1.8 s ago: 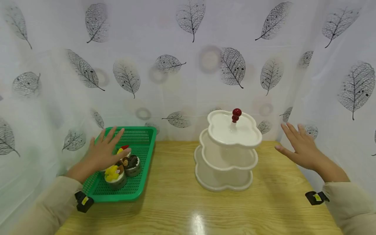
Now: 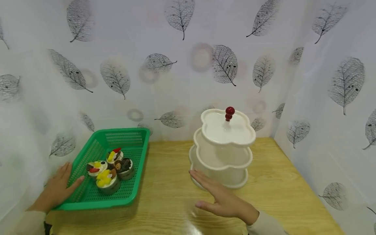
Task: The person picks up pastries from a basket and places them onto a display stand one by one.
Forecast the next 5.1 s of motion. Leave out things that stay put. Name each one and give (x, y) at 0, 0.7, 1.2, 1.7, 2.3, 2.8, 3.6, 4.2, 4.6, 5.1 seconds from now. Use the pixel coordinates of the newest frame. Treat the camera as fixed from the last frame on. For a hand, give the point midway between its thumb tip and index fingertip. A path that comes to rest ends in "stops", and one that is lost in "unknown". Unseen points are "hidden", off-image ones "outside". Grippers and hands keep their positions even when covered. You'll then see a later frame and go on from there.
green plastic basket: (109, 169) (110, 170) (122, 170) (148, 169) (161, 169) stops
dessert cup with yellow mango cubes: (107, 181) (107, 181) (107, 181) (107, 181) (107, 181) (107, 181) (107, 181) (107, 181) (107, 181) (157, 180)
left hand: (76, 169) (79, 172) (92, 173) (119, 171) (133, 171) (133, 169) unknown
right hand: (194, 188) (189, 182) (190, 180) (193, 180) (194, 180) (192, 178) (183, 167) (166, 176) (164, 182) (162, 181)

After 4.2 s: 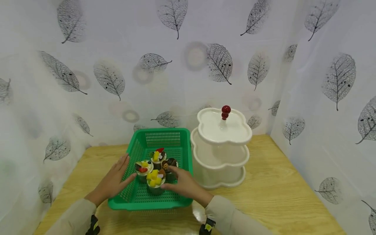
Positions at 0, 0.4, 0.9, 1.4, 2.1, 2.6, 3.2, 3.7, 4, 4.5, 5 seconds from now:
dessert cup with yellow mango cubes: (156, 181) (156, 181) (153, 182) (152, 181) (153, 182) (154, 176) (177, 135) (210, 117) (214, 119) (216, 123) (216, 124)
right hand: (163, 177) (162, 183) (159, 182) (158, 180) (155, 184) (157, 175) (179, 136) (212, 118) (217, 119) (218, 122) (218, 123)

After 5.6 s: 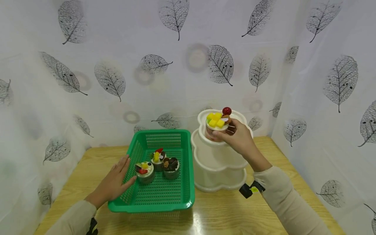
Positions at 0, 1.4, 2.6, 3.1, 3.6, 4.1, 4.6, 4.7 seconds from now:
dessert cup with chocolate topping: (170, 167) (170, 167) (170, 165) (171, 166) (169, 168) (165, 166) (166, 156) (168, 154)
right hand: (219, 125) (175, 150) (171, 163) (171, 165) (169, 168) (165, 168) (168, 155) (169, 153)

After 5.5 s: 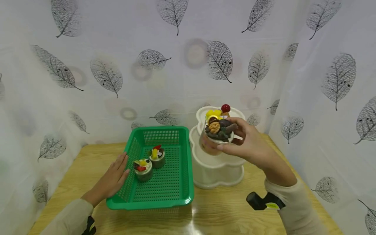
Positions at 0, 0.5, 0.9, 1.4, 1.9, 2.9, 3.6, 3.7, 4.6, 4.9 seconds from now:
dessert cup with chocolate topping: (217, 135) (252, 121) (245, 120) (240, 123) stops
right hand: (220, 133) (257, 120) (247, 119) (241, 123) (239, 126) (247, 118) (172, 127) (160, 133) (150, 171) (146, 169)

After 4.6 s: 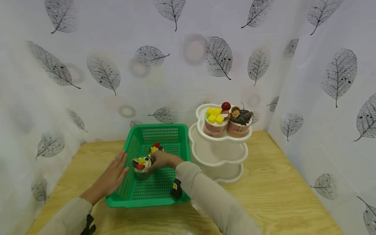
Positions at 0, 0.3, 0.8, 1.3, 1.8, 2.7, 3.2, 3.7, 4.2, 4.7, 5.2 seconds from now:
dessert cup with cream and mixed fruit: (142, 166) (142, 167) (141, 166) (142, 168) (142, 168) (143, 170) (143, 158) (152, 150) (177, 153) (198, 157) (207, 153)
right hand: (148, 169) (145, 168) (144, 167) (144, 167) (144, 168) (144, 171) (144, 159) (153, 150) (177, 152) (199, 156) (209, 153)

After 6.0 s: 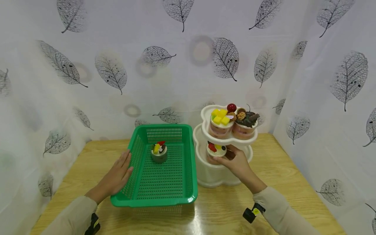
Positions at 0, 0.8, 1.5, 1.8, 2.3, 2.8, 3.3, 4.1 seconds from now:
right hand: (217, 150) (218, 150) (211, 167) (178, 143) (157, 131) (161, 144) (160, 150) (159, 153)

